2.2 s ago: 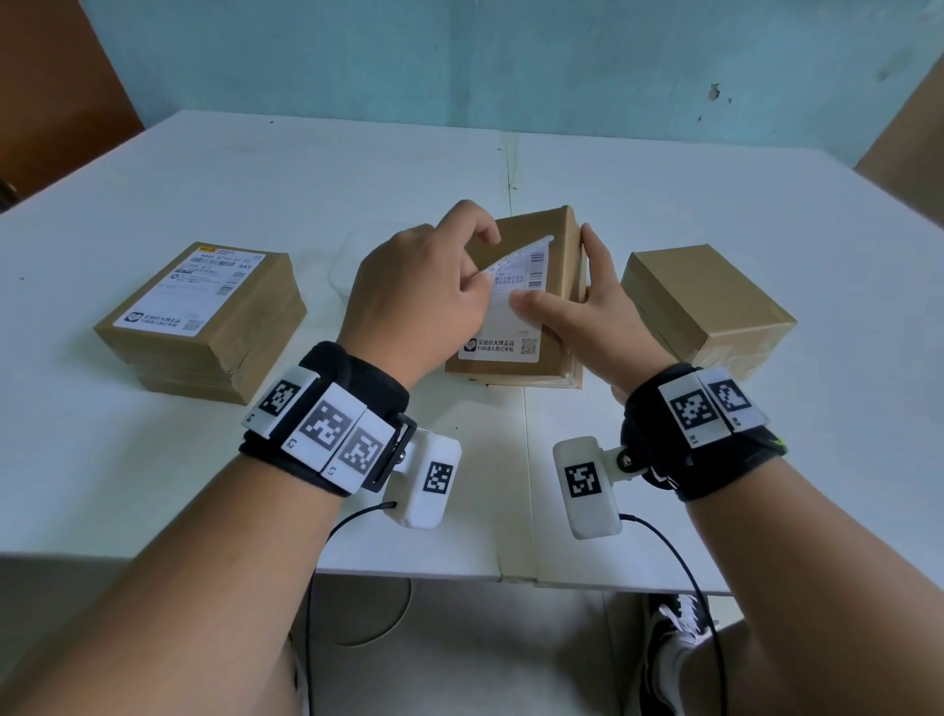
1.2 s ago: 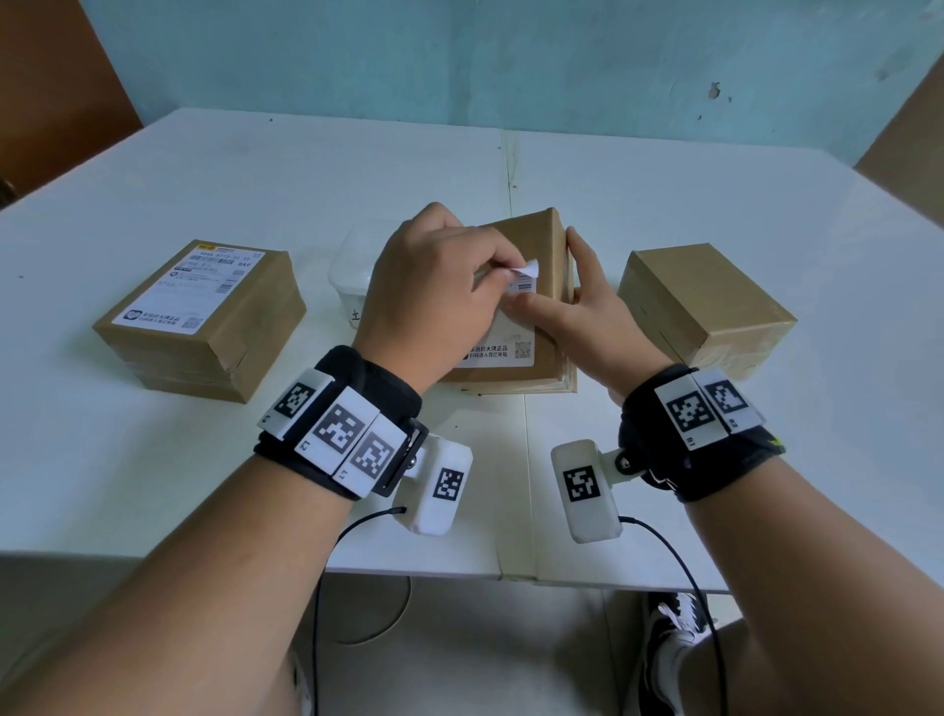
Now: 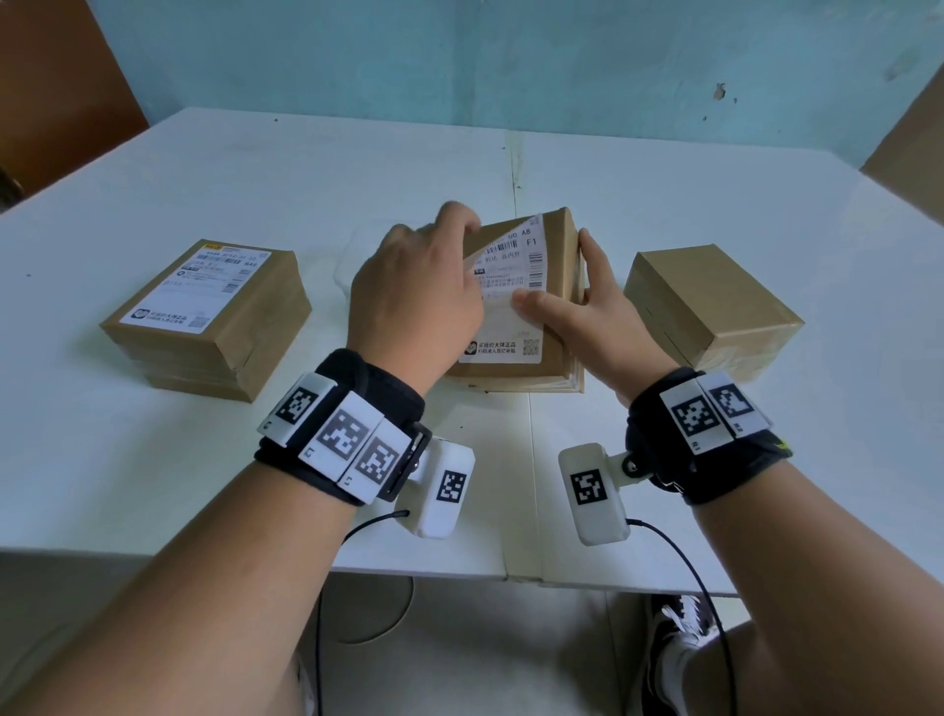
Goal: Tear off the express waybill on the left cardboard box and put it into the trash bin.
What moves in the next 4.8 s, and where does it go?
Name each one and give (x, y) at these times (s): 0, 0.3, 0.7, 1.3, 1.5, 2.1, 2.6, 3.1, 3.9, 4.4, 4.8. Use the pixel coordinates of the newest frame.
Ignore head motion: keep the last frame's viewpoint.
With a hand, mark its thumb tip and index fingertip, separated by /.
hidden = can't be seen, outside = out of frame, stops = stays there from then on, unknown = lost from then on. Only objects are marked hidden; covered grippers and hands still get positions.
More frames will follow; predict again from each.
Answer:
white waybill label: (506, 294) (515, 302) (521, 306) (499, 292) (503, 301) (520, 316) (526, 319) (504, 290) (497, 295) (516, 299) (519, 300)
left hand: (464, 261)/(470, 219) (486, 253)/(485, 259) (495, 266)/(492, 275) (493, 251)/(452, 226) (497, 255)/(440, 191) (523, 277)/(519, 288) (519, 287)/(515, 298) (480, 263)/(495, 219) (478, 244)/(478, 238) (492, 276)/(512, 277) (490, 284)/(511, 282)
right hand: (519, 292)/(581, 227) (521, 290)/(575, 239) (531, 286)/(594, 231) (508, 290)/(571, 224) (504, 293)/(568, 224) (508, 288)/(578, 231) (521, 295)/(575, 229) (513, 290)/(575, 228) (488, 327)/(552, 246) (512, 310)/(571, 238) (513, 311)/(571, 240)

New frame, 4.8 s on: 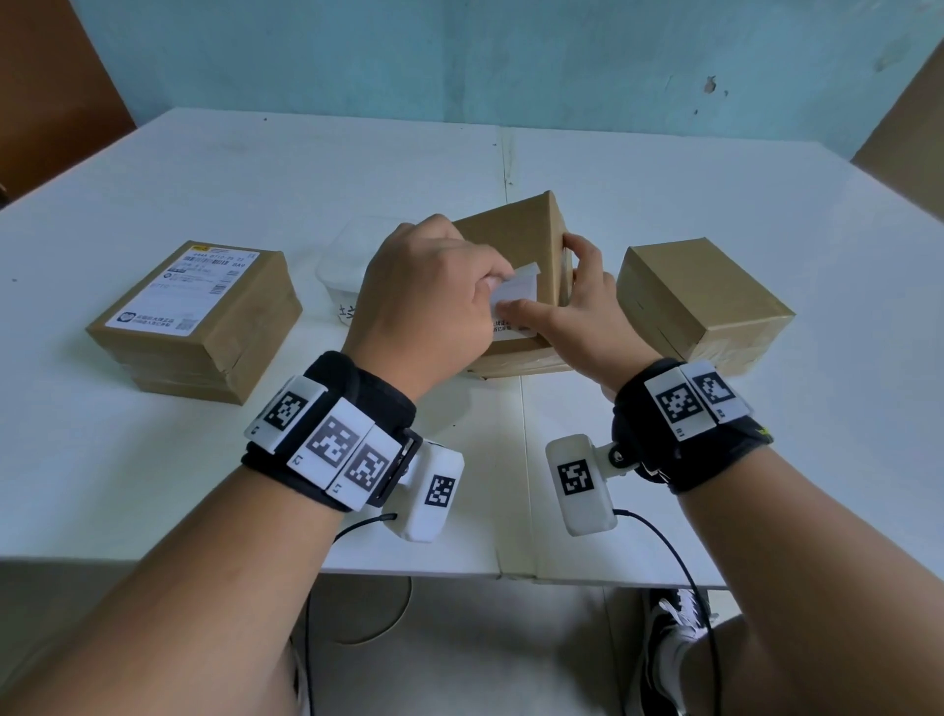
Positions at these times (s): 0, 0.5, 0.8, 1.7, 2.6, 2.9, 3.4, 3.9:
white waybill label: (509, 297) (496, 288) (494, 292) (507, 287) (484, 286) stops
left hand: (479, 281)/(500, 280) (452, 253)/(491, 226) (430, 249)/(453, 131) (473, 274)/(474, 267) (462, 240)/(480, 170) (456, 234)/(477, 235) (451, 236)/(476, 237) (458, 228)/(476, 221)
right hand: (504, 308)/(561, 236) (498, 307)/(556, 237) (498, 306)/(556, 240) (497, 301)/(558, 239) (496, 305)/(552, 237) (492, 305)/(549, 235) (484, 307)/(542, 237) (481, 304)/(542, 239)

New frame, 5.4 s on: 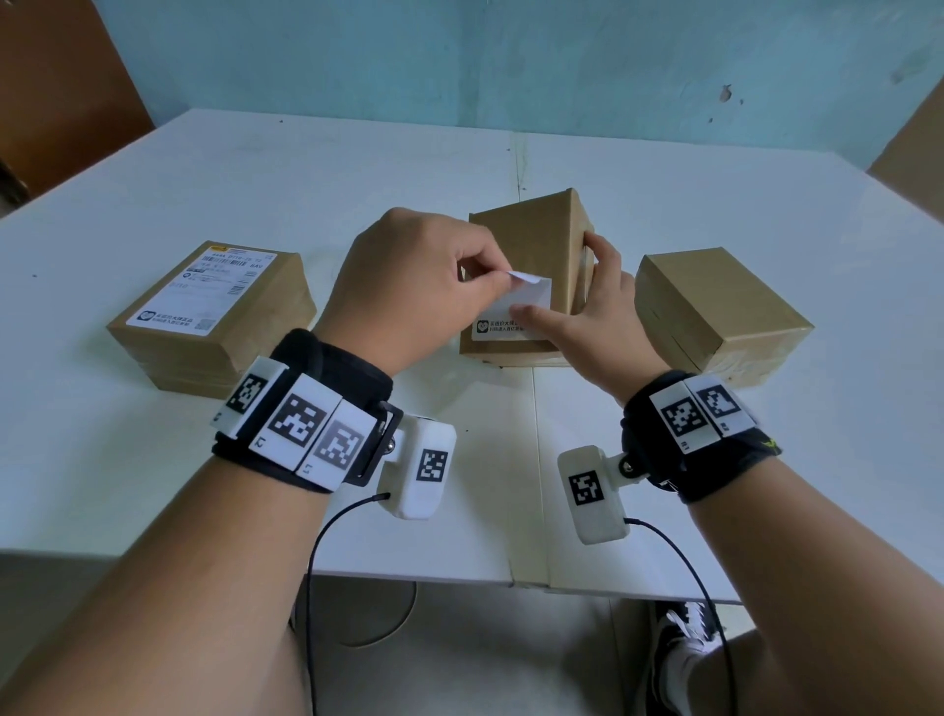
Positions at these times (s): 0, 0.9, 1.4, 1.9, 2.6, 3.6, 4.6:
brown cardboard box: (525, 281) (523, 283) (521, 287) (504, 295) (525, 294) (539, 289) (514, 302)
white waybill label: (512, 306) (511, 309) (510, 291) (493, 285) (512, 303) (530, 314) (496, 303)
left hand: (511, 269)/(505, 278) (515, 275)/(512, 285) (497, 258)/(505, 246) (467, 250)/(495, 247) (479, 261)/(511, 261) (483, 298)/(520, 307) (456, 298)/(435, 183)
right hand: (518, 306)/(588, 233) (518, 300)/(582, 235) (508, 310)/(568, 242) (558, 264)/(582, 266) (556, 274)/(578, 275) (570, 267)/(603, 269) (549, 276)/(564, 276)

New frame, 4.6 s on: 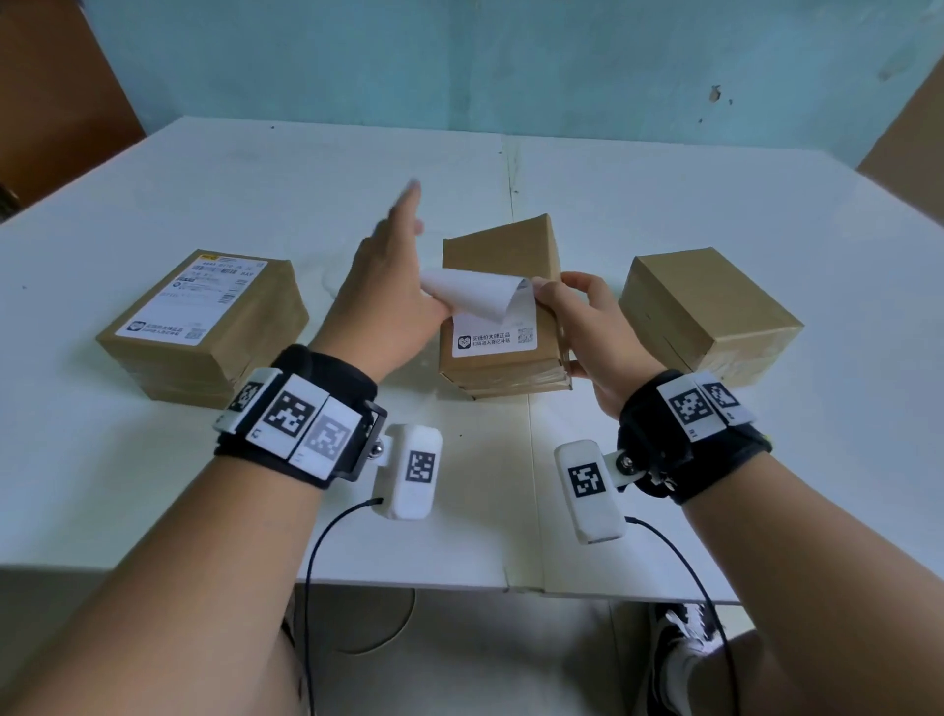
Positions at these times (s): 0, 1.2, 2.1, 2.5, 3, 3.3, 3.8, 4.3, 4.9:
brown cardboard box: (504, 306) (497, 298) (504, 288) (510, 286) (508, 283) stops
white waybill label: (487, 307) (483, 297) (485, 288) (491, 296) (496, 293) (496, 292) (487, 284) (495, 287) (496, 280)
left hand: (447, 302)/(424, 189) (425, 296)/(458, 290) (469, 299)/(448, 251) (449, 305)/(470, 296) (444, 300)/(460, 305) (446, 297)/(458, 307) (455, 292)/(445, 271) (472, 313)/(451, 255) (475, 302)/(453, 267)
right hand: (538, 280)/(555, 279) (514, 316)/(551, 254) (498, 317)/(552, 251) (505, 313)/(561, 249) (503, 314)/(561, 247) (505, 312)/(559, 246) (496, 318)/(552, 252) (484, 325)/(555, 244) (486, 328)/(546, 251)

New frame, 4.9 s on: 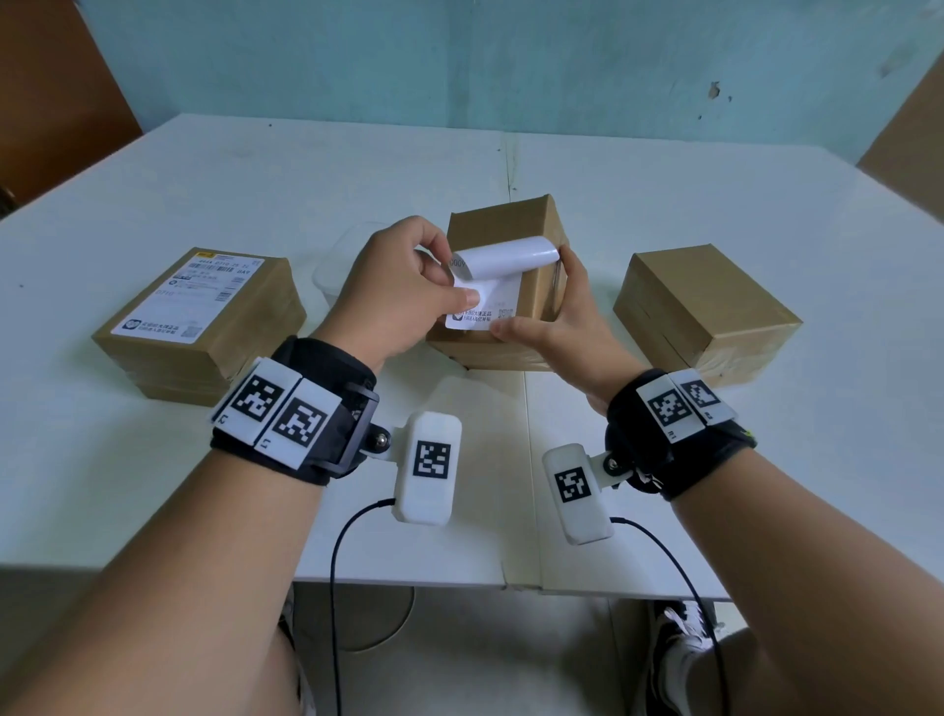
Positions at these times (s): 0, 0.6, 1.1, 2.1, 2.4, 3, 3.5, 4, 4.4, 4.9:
white waybill label: (494, 278) (494, 276) (492, 272) (491, 266) (493, 262) (403, 226) (403, 261) (384, 284) hidden hidden
left hand: (473, 300)/(451, 264) (462, 267)/(444, 244) (458, 259)/(431, 241) (473, 264)/(430, 243) (473, 257)/(432, 238) (375, 220)/(347, 202) (370, 256)/(370, 232) (378, 282)/(363, 316) (376, 281)/(375, 312) (382, 238)/(377, 247)
right hand: (484, 326)/(544, 249) (478, 326)/(545, 244) (480, 328)/(530, 247) (477, 339)/(552, 239) (477, 337)/(554, 240) (497, 342)/(554, 251) stops

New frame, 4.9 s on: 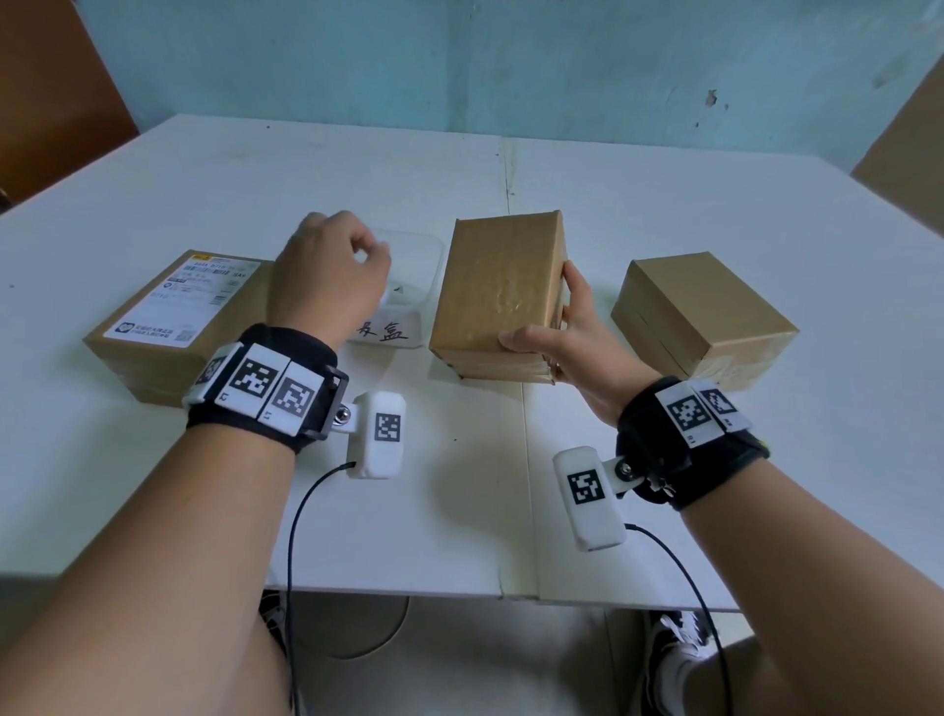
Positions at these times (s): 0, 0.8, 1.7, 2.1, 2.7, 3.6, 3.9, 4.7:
brown cardboard box: (500, 295) (525, 284) (516, 288) (519, 286) (514, 269) (529, 275) (513, 275) (525, 274)
left hand: (380, 243)/(375, 252) (520, 323)/(477, 252) (513, 321)/(464, 258) (515, 319)/(469, 252) (505, 289)/(467, 225) (526, 309)/(480, 234) (496, 294)/(462, 228) (524, 299)/(479, 229)
right hand: (498, 343)/(549, 262) (529, 298)/(536, 276) (524, 311)/(526, 281) (523, 311)/(530, 282) (524, 303)/(518, 261) (541, 280)/(538, 268) (531, 305)/(521, 270) (515, 281)/(524, 285)

